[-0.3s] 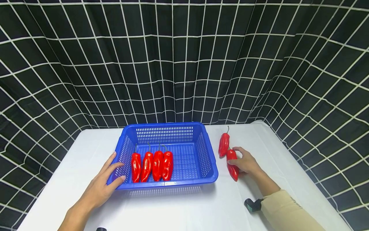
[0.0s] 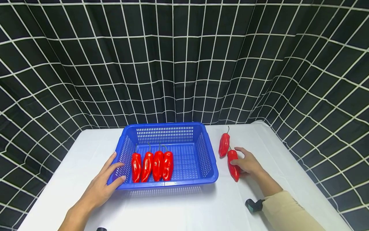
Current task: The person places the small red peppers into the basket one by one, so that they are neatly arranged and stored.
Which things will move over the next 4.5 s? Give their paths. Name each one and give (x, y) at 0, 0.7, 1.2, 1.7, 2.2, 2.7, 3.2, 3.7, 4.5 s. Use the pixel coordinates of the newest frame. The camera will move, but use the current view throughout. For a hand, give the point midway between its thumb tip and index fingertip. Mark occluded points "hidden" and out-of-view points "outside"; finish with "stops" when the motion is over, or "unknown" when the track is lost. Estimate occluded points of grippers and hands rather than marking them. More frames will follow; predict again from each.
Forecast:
small red pepper: (234, 166) (238, 161) (242, 160) (241, 158) (241, 158) (238, 157) (228, 156) (211, 154) (194, 155)
right hand: (237, 157) (244, 152) (248, 149) (248, 147) (248, 145) (245, 143) (235, 141) (217, 140) (199, 144)

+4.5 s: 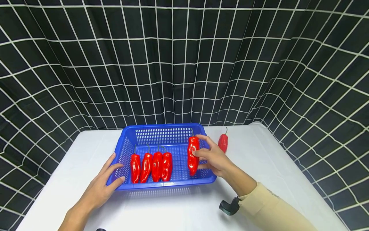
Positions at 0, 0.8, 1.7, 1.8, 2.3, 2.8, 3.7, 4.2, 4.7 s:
small red pepper: (193, 155) (182, 159) (180, 164) stops
right hand: (198, 144) (186, 149) (182, 156) (182, 156) (182, 157) (183, 156) (194, 147) (204, 143) (218, 138)

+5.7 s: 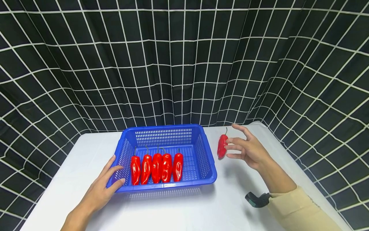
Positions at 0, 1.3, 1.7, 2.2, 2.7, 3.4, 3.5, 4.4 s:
right hand: (235, 131) (237, 134) (236, 135) (232, 136) (228, 137) (225, 139) (226, 139) (230, 134)

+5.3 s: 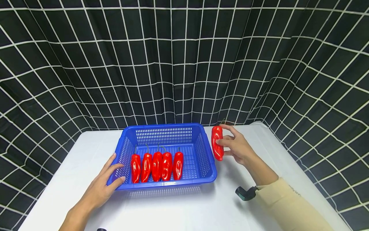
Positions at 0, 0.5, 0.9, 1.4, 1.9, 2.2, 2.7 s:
small red pepper: (217, 143) (208, 148) (204, 153) (205, 154) (189, 161) stops
right hand: (222, 133) (211, 138) (207, 143) (207, 144) (207, 147) (208, 147) (210, 145)

